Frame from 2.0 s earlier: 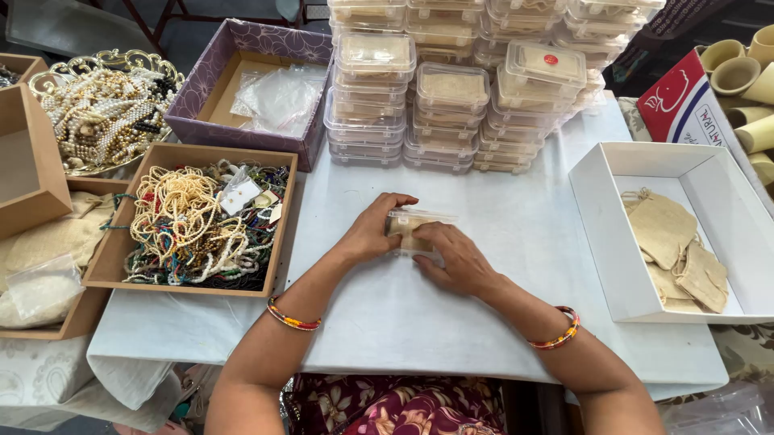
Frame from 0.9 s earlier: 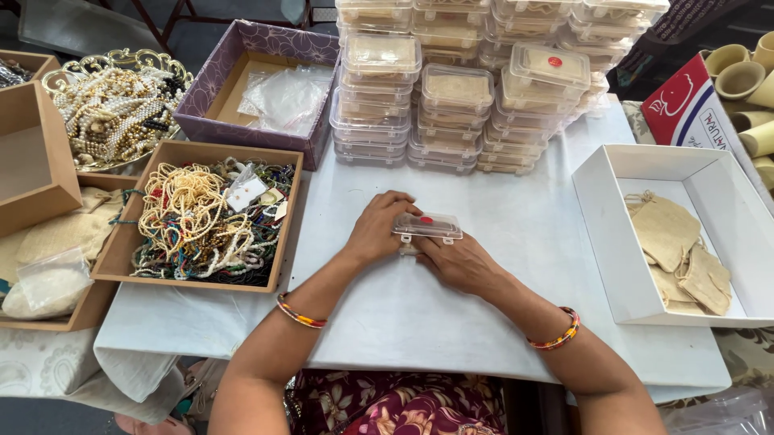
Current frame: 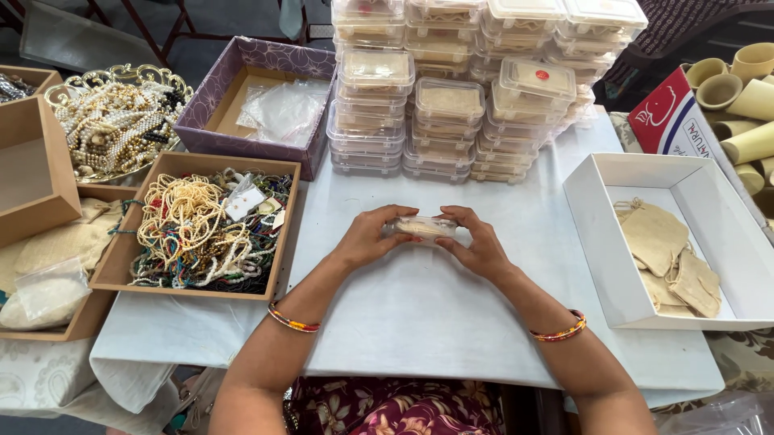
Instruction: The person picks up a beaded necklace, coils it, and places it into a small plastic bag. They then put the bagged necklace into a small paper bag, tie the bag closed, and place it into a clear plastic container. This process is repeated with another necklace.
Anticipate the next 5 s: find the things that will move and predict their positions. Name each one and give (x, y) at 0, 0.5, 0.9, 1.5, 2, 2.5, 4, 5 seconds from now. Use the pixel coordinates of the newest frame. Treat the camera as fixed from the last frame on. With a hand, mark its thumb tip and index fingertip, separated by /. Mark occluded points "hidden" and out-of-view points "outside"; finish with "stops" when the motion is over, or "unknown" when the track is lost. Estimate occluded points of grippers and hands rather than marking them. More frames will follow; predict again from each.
clear plastic container with red sticker: (422, 227) (424, 235) (670, 127) (594, 92) (590, 98) (598, 95) stops
cream beaded necklace: (184, 211) (184, 211) (184, 211) (184, 211) (184, 211) (184, 211) (424, 172) (461, 222)
left hand: (412, 238)/(416, 210) (420, 241)/(415, 217) (427, 249)/(419, 218) (421, 256)/(419, 229) (420, 255)/(418, 227) (418, 256)/(415, 230) (430, 115)/(425, 106) (433, 201)/(433, 178)
right hand: (438, 242)/(443, 210) (441, 241)/(443, 225) (696, 131)/(712, 120) (609, 95)/(609, 89) (600, 109)/(599, 110) (630, 8)/outside (444, 205)/(416, 176) (440, 192)/(439, 188)

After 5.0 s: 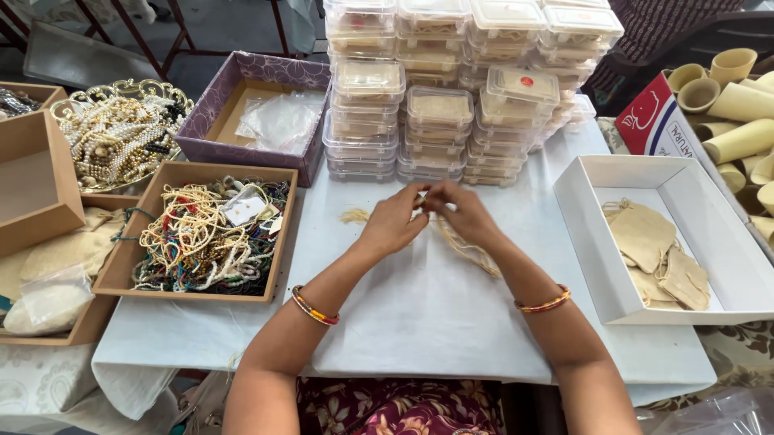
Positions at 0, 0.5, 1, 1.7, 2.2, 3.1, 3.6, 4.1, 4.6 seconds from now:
cream beaded necklace: (450, 232) (444, 222) (452, 226) (449, 274) (447, 251) (465, 241) (468, 191) (445, 203) (423, 195)
left hand: (423, 211)/(423, 190) (456, 189)/(454, 166) (407, 218)/(399, 232) (276, 171)/(273, 159) (420, 270)/(421, 224) (430, 204)/(431, 194) (425, 181)/(422, 206) (422, 192)/(424, 189) (416, 169)/(419, 163)
right hand: (430, 203)/(429, 199) (448, 194)/(444, 187) (493, 220)/(493, 218) (439, 264)/(430, 238) (436, 223)/(436, 224) (438, 219)/(435, 227) (461, 172)/(459, 166) (432, 196)/(438, 196) (418, 204)/(405, 214)

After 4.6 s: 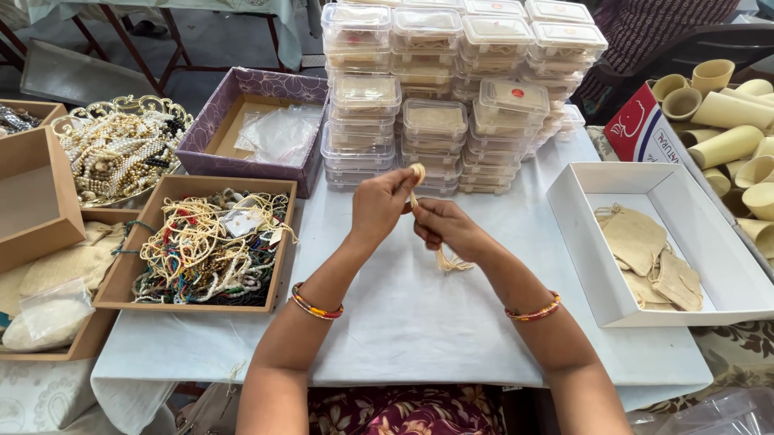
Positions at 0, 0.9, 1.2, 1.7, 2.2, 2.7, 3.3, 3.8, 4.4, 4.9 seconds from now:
cream beaded necklace: (421, 199) (436, 194) (416, 173) (426, 208) (417, 200) (423, 199) (428, 199) (423, 196) (412, 216) (403, 232)
left hand: (414, 175)/(416, 169) (424, 188)/(432, 199) (414, 174)/(426, 175) (438, 204)/(429, 214) (423, 197)/(420, 201) (426, 202)/(425, 203) (433, 200)/(430, 199) (428, 198)/(421, 188) (407, 204)/(408, 207) (290, 163)/(266, 150)
right hand: (416, 209)/(404, 218) (455, 182)/(454, 178) (420, 201)/(417, 198) (440, 198)/(441, 195) (428, 206)/(428, 190) (434, 204)/(434, 192) (448, 191)/(436, 185) (429, 207)/(425, 192) (416, 217)/(408, 200) (404, 231)/(399, 219)

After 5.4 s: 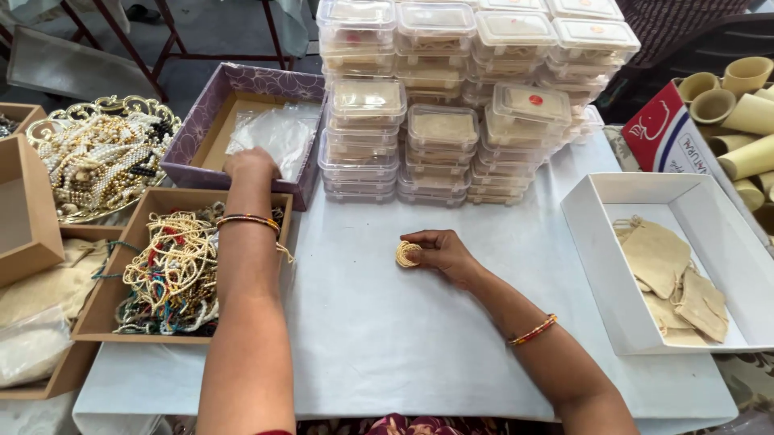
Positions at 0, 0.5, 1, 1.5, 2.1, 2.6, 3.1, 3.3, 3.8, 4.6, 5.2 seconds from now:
cream beaded necklace: (408, 254) (403, 261) (437, 220) (445, 215) (429, 250) (421, 301) (417, 279) (411, 275) (428, 262) (430, 287) (421, 255)
small clear zip bag: (269, 143) (244, 130) (424, 256) (395, 262) (381, 251) (408, 257) (407, 267) (410, 268) (431, 253) (432, 291) (422, 243)
left hand: (273, 176)/(259, 165) (215, 126)/(224, 108) (414, 235)/(420, 227) (417, 299)/(412, 290) (412, 264)/(411, 260) (388, 255)/(398, 247) (406, 282)/(421, 252) (395, 268)/(417, 253) (429, 284)/(406, 218) (412, 282)/(406, 264) (413, 258)/(405, 252)
right hand: (409, 254)/(402, 240) (404, 262)/(397, 247) (438, 219)/(438, 206) (444, 216)/(448, 198) (435, 256)/(429, 235) (426, 306)/(417, 295) (419, 292)/(420, 282) (420, 304)/(426, 250) (465, 228)/(464, 221) (456, 286)/(461, 282) (432, 255)/(431, 230)

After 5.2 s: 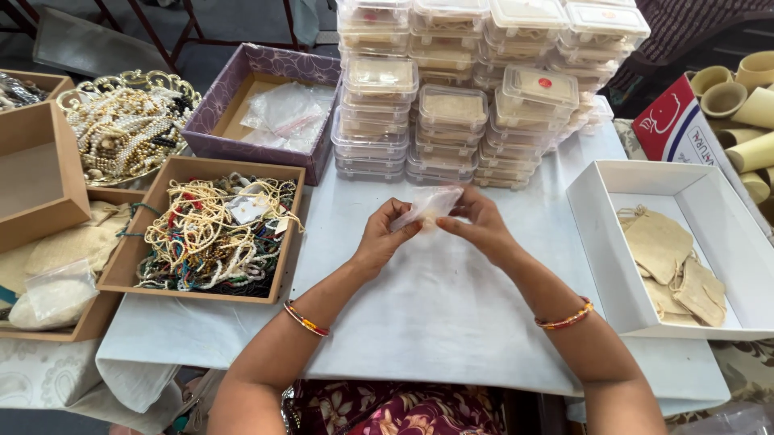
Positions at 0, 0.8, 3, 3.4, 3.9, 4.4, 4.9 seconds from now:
cream beaded necklace: (428, 222) (426, 240) (421, 217) (415, 220) (417, 218) (433, 211) (447, 204)
small clear zip bag: (429, 210) (425, 228) (417, 224) (411, 226) (412, 225) (431, 211) (450, 197)
beige drawstring pouch: (700, 291) (700, 291) (700, 291) (700, 291) (727, 211) (409, 212) (411, 213)
left hand: (421, 225)/(413, 220) (416, 222)/(416, 217) (404, 213)/(413, 215) (398, 214)/(407, 217) (400, 214)/(409, 216) (403, 211)/(406, 201) (425, 244)/(418, 228)
right hand: (439, 221)/(439, 198) (433, 221)/(425, 212) unknown

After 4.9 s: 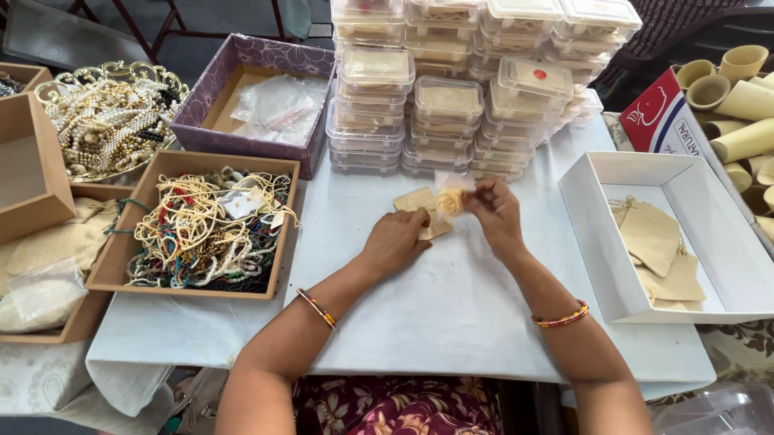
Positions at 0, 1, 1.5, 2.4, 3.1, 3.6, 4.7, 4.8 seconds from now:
cream beaded necklace: (451, 201) (428, 227) (429, 229) hidden hidden hidden hidden hidden
small clear zip bag: (453, 193) (434, 234) (436, 240) (422, 237) (415, 234) (414, 231) hidden hidden
beige drawstring pouch: (422, 210) (428, 213) (427, 215) (424, 212) (420, 205) (407, 204) (423, 218) (421, 217)
left hand: (429, 241)/(422, 224) (416, 238)/(426, 211) (411, 235)/(426, 213) (411, 240)/(425, 218) (415, 242)/(427, 218) (409, 235)/(422, 217) (403, 246)/(402, 216) (401, 247)/(399, 216)
right hand: (467, 198)/(472, 192) (456, 231)/(442, 226) (443, 247)/(435, 232) (430, 243)/(431, 226) (434, 231)/(434, 227) (428, 228)/(429, 222) (450, 233)/(449, 214) (459, 236)/(457, 218)

